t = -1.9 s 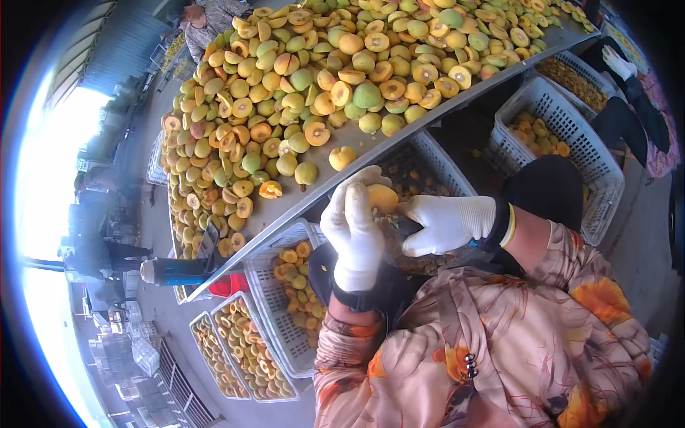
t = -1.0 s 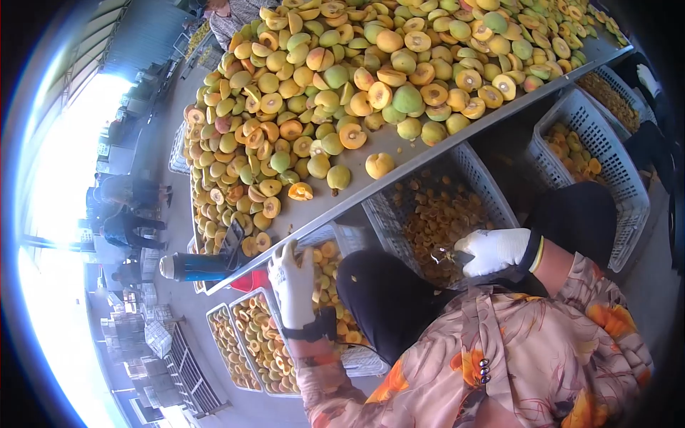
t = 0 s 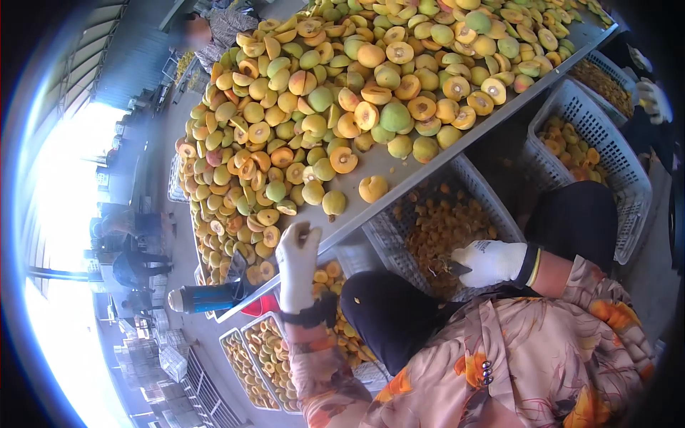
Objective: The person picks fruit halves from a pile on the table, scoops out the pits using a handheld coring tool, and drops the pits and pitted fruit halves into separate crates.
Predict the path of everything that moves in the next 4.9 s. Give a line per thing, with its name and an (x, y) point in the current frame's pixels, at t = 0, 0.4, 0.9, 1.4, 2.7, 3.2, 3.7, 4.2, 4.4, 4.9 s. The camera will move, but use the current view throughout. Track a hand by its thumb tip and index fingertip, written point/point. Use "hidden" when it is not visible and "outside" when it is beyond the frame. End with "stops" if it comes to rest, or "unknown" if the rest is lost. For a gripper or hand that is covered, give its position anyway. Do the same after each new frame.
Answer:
metal coring tool: (449, 267) (454, 230) (445, 233) (392, 184) (439, 315) (455, 249) (437, 230) (434, 308) (432, 316) (446, 332)
yellow peach half: (370, 189) (365, 188) (419, 269) (361, 285) (378, 278) hidden hidden hidden hidden hidden
yellow peach half: (379, 186) (375, 185) (432, 253) (385, 199) (396, 163) (396, 163) (392, 212) (410, 301) (412, 309) (393, 285)
left hand: (320, 231)/(307, 225) (386, 195)/(350, 171) (453, 302)/(416, 239) (346, 292)/(354, 265) (365, 269)/(385, 255) (382, 175)/(356, 160) (392, 204)/(395, 197) (379, 306)/(399, 271) (378, 312)/(402, 278) (364, 273)/(400, 259)
right hand: (465, 278)/(460, 265) (460, 252)/(462, 239) (440, 283)/(431, 248) (397, 209)/(399, 184) (464, 346)/(465, 339) (463, 257)/(462, 244) (437, 259)/(433, 237) (425, 329)/(419, 307) (423, 339)/(414, 314) (471, 364)/(474, 355)

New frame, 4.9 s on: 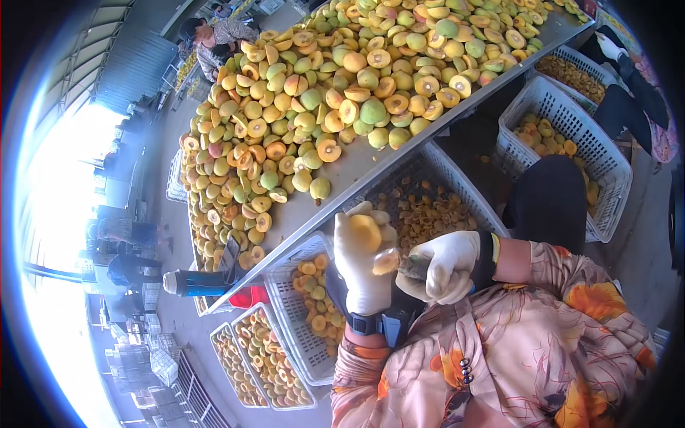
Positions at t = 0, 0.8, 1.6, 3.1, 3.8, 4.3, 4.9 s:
metal coring tool: (408, 265) (433, 220) (396, 232) (396, 268) (418, 248) (396, 205) (399, 246)
orange peach half: (329, 150) (332, 147) (362, 244) (373, 247) hidden hidden hidden
yellow-green peach half: (320, 188) (320, 188) (320, 188) (320, 188) (320, 188) (329, 186) (368, 227)
peach pit: (385, 262) (418, 211) hidden hidden hidden hidden hidden
left hand: (337, 220)/(368, 209) (337, 152)/(319, 141) (365, 243)/(367, 223) (348, 239)/(369, 223) (309, 214)/(292, 207) (312, 180)/(322, 169) (343, 234)/(354, 206)
right hand: (435, 296)/(439, 292) (440, 223)/(439, 216) (394, 257)/(395, 239) (394, 293)/(395, 287) (431, 257)/(428, 248) (403, 225)/(404, 207) (393, 255)/(387, 241)

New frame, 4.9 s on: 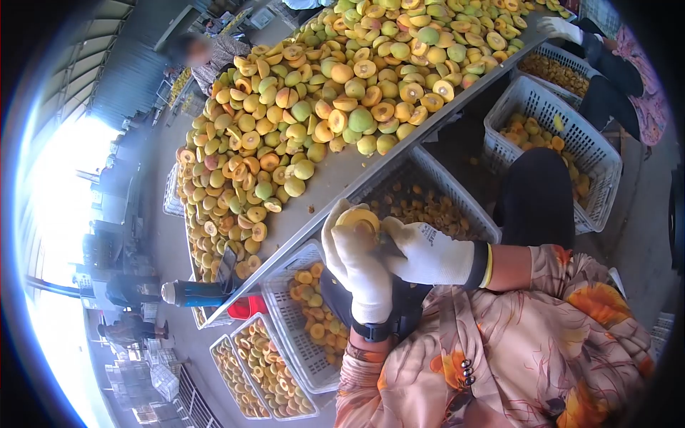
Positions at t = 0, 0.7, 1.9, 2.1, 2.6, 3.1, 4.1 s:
metal coring tool: (386, 242) (378, 252) (383, 251) (411, 247) (419, 234) (368, 223) (384, 253)
yellow-green peach half: (294, 186) (294, 186) (294, 186) (294, 186) (293, 181) (344, 216) (359, 236)
peach pit: hidden hidden (364, 242) (396, 248) hidden hidden hidden
left hand: (332, 230)/(343, 206) (316, 225)/(337, 211) (319, 206)/(357, 200) (299, 250)/(299, 253) (304, 187)/(284, 176) (327, 228)/(334, 194) (328, 232)/(346, 218)
right hand: (382, 249)/(375, 237) (377, 270)/(368, 257) (400, 280)/(405, 277) (424, 252)/(421, 248) (428, 237)/(428, 231) (373, 236)/(375, 221) (385, 267)/(378, 258)

